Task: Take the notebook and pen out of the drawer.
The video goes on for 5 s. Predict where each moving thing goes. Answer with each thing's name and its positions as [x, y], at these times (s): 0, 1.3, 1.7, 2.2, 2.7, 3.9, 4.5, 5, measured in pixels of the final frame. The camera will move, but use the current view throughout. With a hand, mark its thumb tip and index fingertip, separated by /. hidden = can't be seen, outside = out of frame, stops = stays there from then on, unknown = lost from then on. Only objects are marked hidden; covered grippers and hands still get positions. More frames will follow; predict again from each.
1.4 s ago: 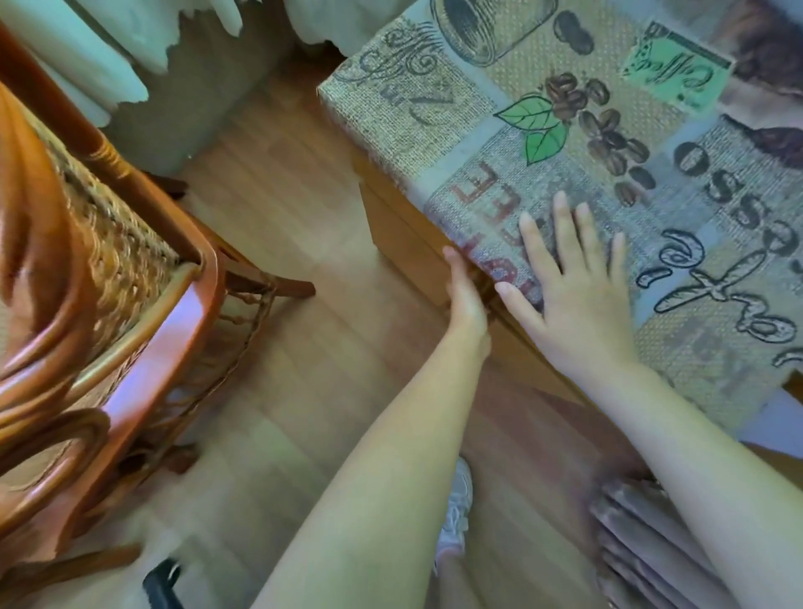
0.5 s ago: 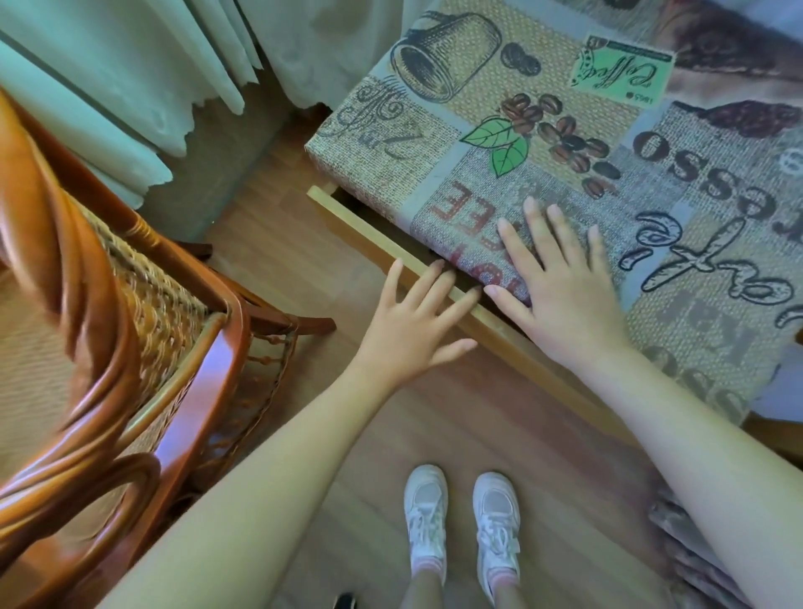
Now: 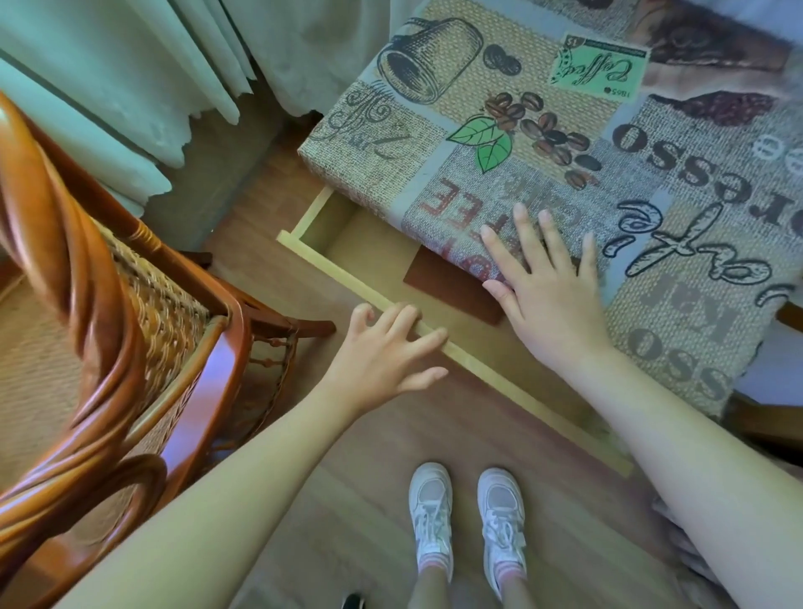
wooden drawer: [464, 329] [446, 368] stops
brown leather notebook: [457, 279] [457, 279] [443, 309] [431, 317] [421, 324] [389, 314] [525, 177] [540, 165]
white pen: hidden [489, 338] [483, 337] [489, 333] [483, 331] [485, 310] [580, 226] [574, 210]
left hand: [445, 359]/[429, 328] [436, 344]/[408, 267] [432, 345]/[402, 264] [403, 318]/[397, 283] [388, 308]/[388, 278] [344, 269]/[355, 222] [483, 142]/[476, 95] [533, 227]/[507, 130]
right hand: [492, 281]/[492, 227] [487, 378]/[491, 332] [463, 344]/[503, 313] [475, 336]/[485, 319] [472, 333]/[484, 320] [488, 285]/[476, 288] [604, 189]/[615, 164] [577, 202]/[601, 169]

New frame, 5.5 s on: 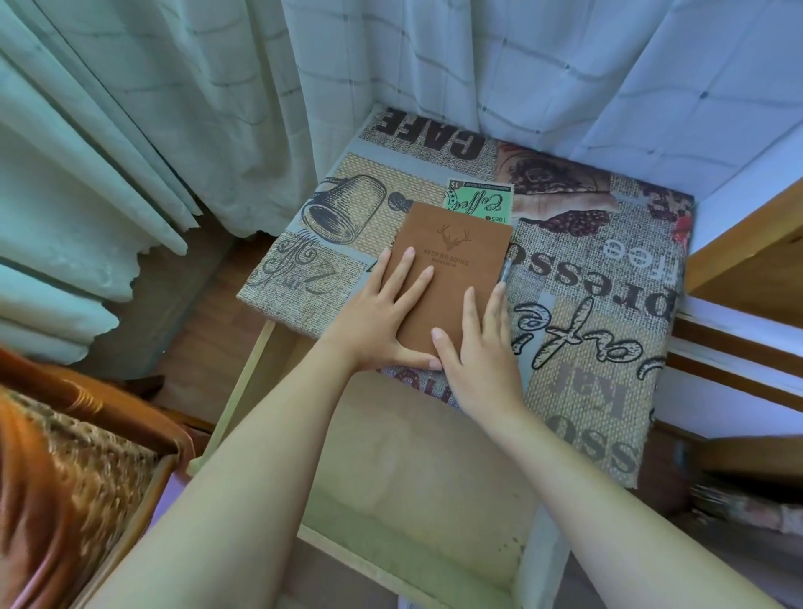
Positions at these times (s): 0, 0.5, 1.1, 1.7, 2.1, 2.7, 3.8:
wooden drawer: [395, 458] [395, 458] [399, 472] [392, 465] [399, 413] [402, 400] hidden
white pen: [501, 295] [499, 296] [499, 296] [499, 296] [499, 296] [499, 296] [494, 312]
left hand: [440, 361]/[427, 265] [408, 396]/[394, 333] [350, 571]/[360, 466] [356, 519]/[375, 450] [392, 389]/[396, 325] [403, 374]/[411, 325] [421, 273]/[395, 251]
right hand: [438, 326]/[475, 285] [396, 395]/[413, 345] [388, 409]/[397, 344] [389, 395]/[404, 337] [412, 386]/[430, 332] [414, 384]/[436, 329] [486, 289]/[507, 282]

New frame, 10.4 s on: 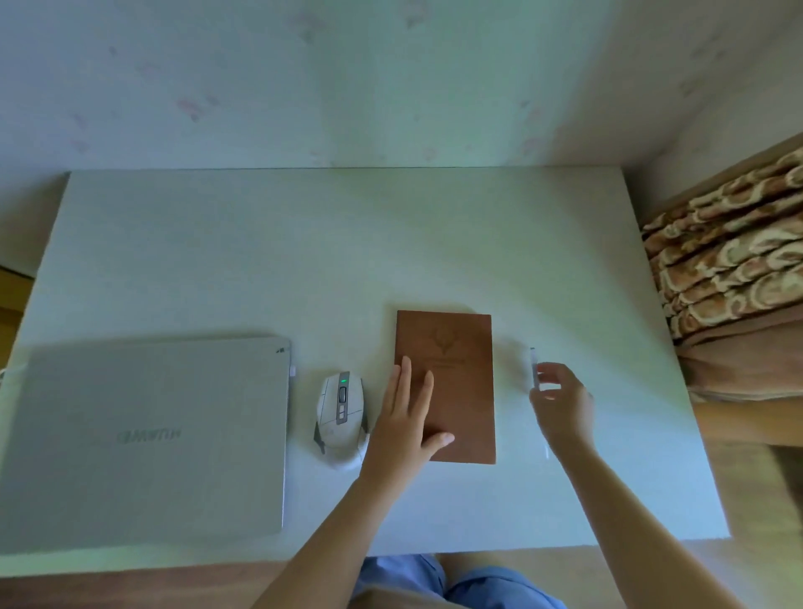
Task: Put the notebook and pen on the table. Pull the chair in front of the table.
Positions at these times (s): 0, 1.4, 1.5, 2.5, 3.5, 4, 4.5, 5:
left hand: [451, 429]/[430, 367] [527, 484]/[514, 453] [547, 527]/[529, 485] outside unknown
right hand: [539, 394]/[534, 371] [630, 493]/[630, 465] [652, 554]/[655, 518] outside unknown

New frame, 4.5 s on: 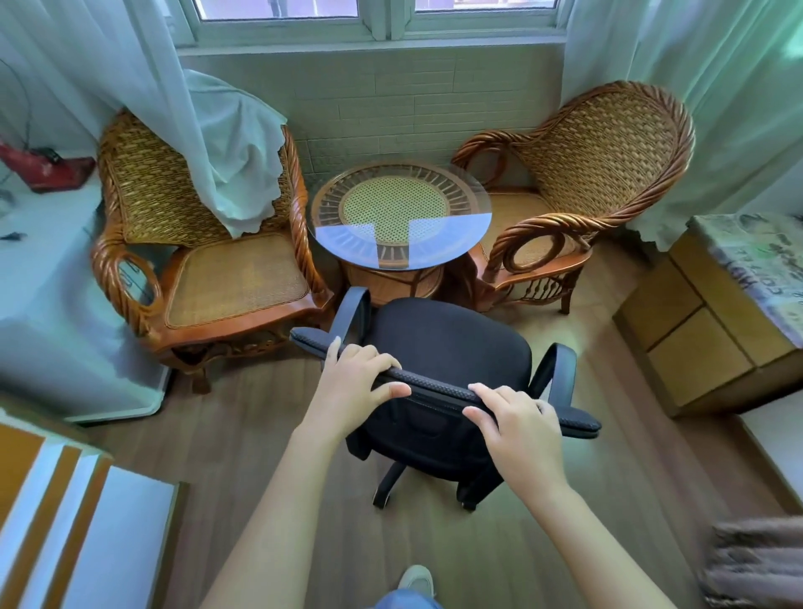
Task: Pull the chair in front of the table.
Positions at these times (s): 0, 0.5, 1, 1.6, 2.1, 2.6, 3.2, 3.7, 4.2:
black office chair: [442, 389] [440, 429] [447, 481] [478, 571] outside outside outside outside outside
left hand: [409, 378]/[400, 365] [414, 472]/[409, 457] [485, 600]/[474, 575] outside outside unknown
right hand: [470, 407]/[473, 390] [488, 492]/[483, 461] [575, 573]/[558, 539] outside outside unknown

